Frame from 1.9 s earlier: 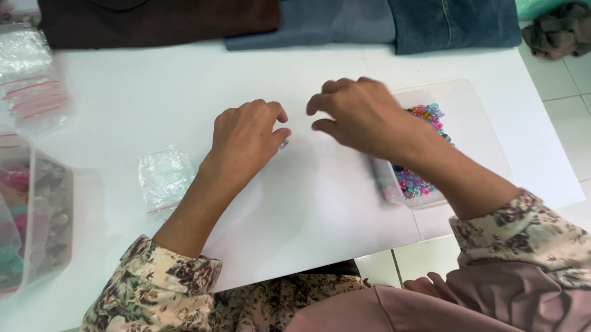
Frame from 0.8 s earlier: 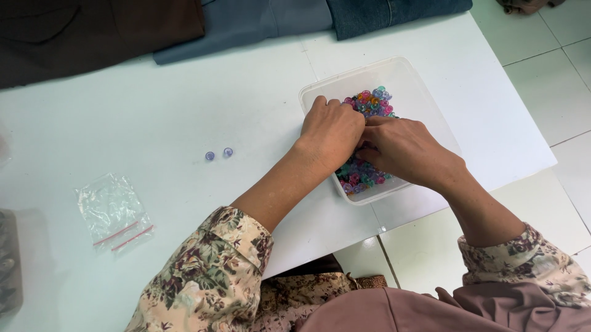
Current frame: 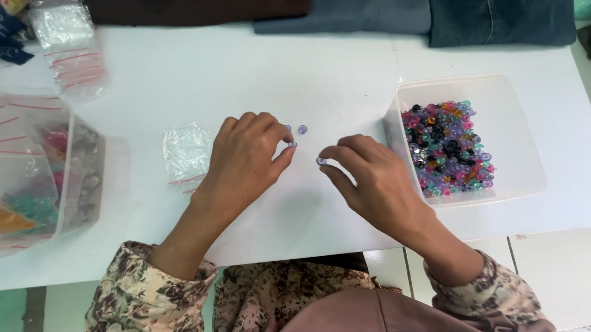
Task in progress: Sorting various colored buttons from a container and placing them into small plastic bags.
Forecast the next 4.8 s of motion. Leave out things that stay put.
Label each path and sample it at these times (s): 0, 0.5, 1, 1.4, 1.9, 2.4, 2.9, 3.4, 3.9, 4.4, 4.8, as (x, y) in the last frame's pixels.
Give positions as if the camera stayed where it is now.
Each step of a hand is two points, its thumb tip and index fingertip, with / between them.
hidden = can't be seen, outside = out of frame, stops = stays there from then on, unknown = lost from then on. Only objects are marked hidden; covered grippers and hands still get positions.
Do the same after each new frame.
purple button: (321, 160) (304, 151) stops
purple button: hidden hidden hidden hidden hidden (331, 173) (303, 173) stops
purple button: hidden hidden hidden hidden hidden hidden hidden hidden hidden (431, 135) (315, 200)
left hand: (291, 147)/(287, 139) (289, 160)/(287, 144) (412, 133)/(417, 136) (404, 134)/(412, 136) (404, 125)/(409, 126) (290, 176)/(290, 170) (299, 180)/(294, 163) (417, 150)/(418, 150) (411, 138)/(415, 142) (405, 132)/(394, 132) (292, 205)/(289, 201)
right hand: (324, 165)/(323, 155) (312, 155)/(308, 143) (447, 150)/(451, 137) (450, 158)/(443, 145) (449, 144)/(451, 131) (332, 178)/(334, 168) (320, 178)/(318, 166) (432, 160)/(432, 148) (431, 161)/(431, 159) (437, 139)/(437, 134) (317, 204)/(315, 196)

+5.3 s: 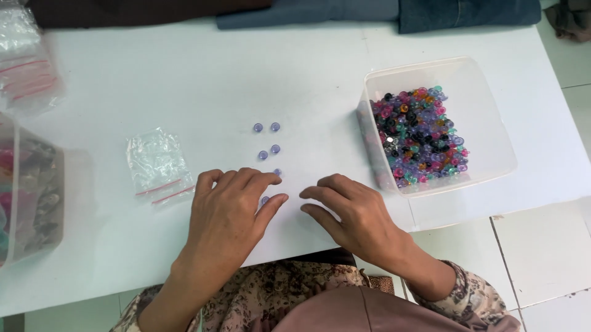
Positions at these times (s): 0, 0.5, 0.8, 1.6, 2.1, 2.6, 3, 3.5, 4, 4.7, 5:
purple button: hidden hidden hidden hidden hidden (258, 104) (258, 110) (258, 117) stops
purple button: hidden hidden hidden hidden (452, 109) (275, 114) stops
small clear zip bag with red seal: (161, 170) (161, 170) (161, 170) (161, 170) (161, 170) (161, 170) (161, 170) (159, 165) (201, 126) (249, 95) (251, 105)
small clear zip bag with red seal: (153, 163) (153, 163) (153, 163) (153, 163) (153, 163) (153, 163) (153, 163) (153, 163) (121, 165) stops
left hand: (284, 197)/(276, 178) (407, 128)/(418, 139) (422, 122)/(419, 131) (409, 141)/(418, 131) (423, 103)/(417, 110) (255, 108)/(254, 97) (242, 113)/(239, 101) (134, 204)/(131, 192) (133, 190)/(118, 171) (240, 102)/(235, 98) (243, 112)/(235, 111)
right hand: (305, 206)/(303, 192) (457, 123)/(443, 118) (444, 141)/(440, 136) (456, 124)/(447, 120) (450, 115)/(452, 103) (280, 117)/(274, 108) (268, 114)/(265, 103) (184, 193)/(183, 185) (218, 132)/(213, 130) (265, 101)/(263, 85) (248, 125)/(252, 107)

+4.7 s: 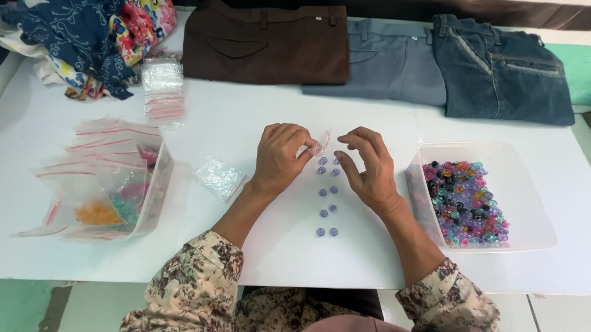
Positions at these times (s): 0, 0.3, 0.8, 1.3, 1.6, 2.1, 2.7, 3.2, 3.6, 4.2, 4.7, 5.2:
purple button: (335, 172) (335, 172) (335, 172) (335, 172) (335, 172) (335, 172) (335, 172) (335, 172) (331, 168) (324, 163) hidden hidden
purple button: (336, 161) (336, 161) (336, 161) (336, 161) (336, 161) (322, 163) hidden hidden hidden hidden hidden hidden
small clear zip bag with red seal: (319, 145) (320, 153) (320, 154) (322, 158) (301, 147) (303, 153) (314, 165) (301, 150) (299, 150) (311, 165) (299, 150) (291, 143)
left hand: (313, 148)/(313, 145) (315, 156)/(311, 154) (326, 165)/(316, 147) (327, 174)/(330, 142) (310, 156)/(308, 129) (309, 163)/(306, 136) (321, 177)/(320, 147) (308, 161)/(305, 132) (308, 160)/(305, 132) (320, 175)/(319, 146) (308, 160)/(306, 131) (301, 153)/(297, 124)
right hand: (339, 151)/(341, 139) (321, 166)/(327, 153) (318, 166)/(326, 166) (324, 168)/(321, 163) (342, 154)/(343, 151) (323, 163)/(322, 158) (334, 159)/(332, 147) (336, 162)/(337, 154) (321, 181)/(317, 173) (329, 165)/(326, 153) (328, 167)/(325, 161) (322, 202)/(316, 193)

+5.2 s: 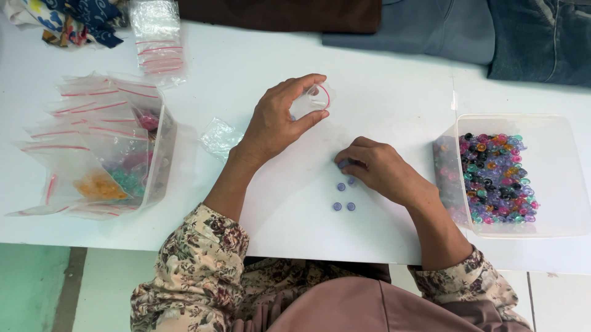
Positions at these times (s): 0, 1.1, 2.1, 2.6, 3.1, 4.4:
purple button: (351, 181) (351, 181) (357, 134) hidden hidden hidden
purple button: (351, 207) (351, 207) (351, 207) (351, 207) hidden (359, 139)
small clear zip bag with red seal: (312, 101) (319, 109) (341, 136) (334, 127) (312, 102) (341, 143)
left hand: (326, 115)/(324, 79) (333, 126)/(333, 87) (352, 152)/(357, 116) (345, 144)/(348, 108) (325, 119)/(324, 82) (350, 163)/(359, 126)
right hand: (345, 170)/(339, 160) (347, 163)/(343, 151) (359, 137)/(359, 122) (363, 140)/(360, 130) (347, 210)/(338, 213) (363, 142)/(361, 128)

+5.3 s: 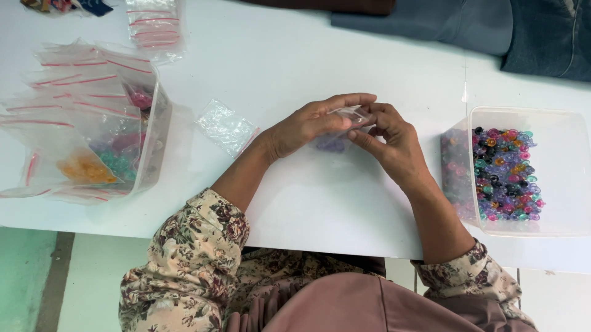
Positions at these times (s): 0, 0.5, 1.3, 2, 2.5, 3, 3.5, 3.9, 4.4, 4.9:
small clear zip bag with red seal: (344, 127) (375, 102) (367, 109) (364, 102) (366, 113) (364, 112) (365, 111) (366, 123) (358, 115) (339, 117)
left hand: (353, 123)/(375, 97) (353, 130)/(362, 96) (358, 127)/(350, 122) (355, 117)/(347, 121) (358, 130)/(348, 127) (354, 128)/(345, 127) (354, 117)/(347, 115) (357, 131)/(349, 127) (353, 117)/(342, 114) (337, 120)/(330, 79)
right hand: (349, 135)/(354, 127) (360, 119)/(364, 118) (356, 120)/(362, 127) (363, 119)/(366, 123) (361, 122)/(365, 118) (358, 122)/(361, 121) (364, 117)/(366, 121) (383, 109)/(381, 110) (352, 136)/(357, 132) (339, 131)/(340, 132)

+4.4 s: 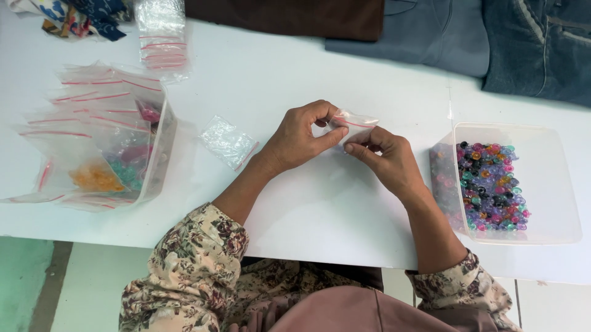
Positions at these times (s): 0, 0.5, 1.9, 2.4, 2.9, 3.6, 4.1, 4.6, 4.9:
small clear zip bag with red seal: (351, 129) (337, 130) (109, 134) (125, 129) (142, 123) stops
left hand: (346, 132)/(336, 129) (331, 134)/(325, 98) (139, 170)/(120, 141) (163, 164)/(137, 125) (438, 211)/(449, 197) (466, 152)/(471, 149) (479, 160)/(492, 150) (459, 172)/(462, 176) (467, 171)/(467, 175)
right hand: (346, 149)/(350, 146) (334, 145)/(335, 146) (120, 122)/(127, 112) (156, 118)/(158, 82) (504, 194)/(494, 180) (548, 172)/(523, 151) (537, 185)/(515, 172) (493, 188)/(484, 180) (513, 180)/(504, 168)

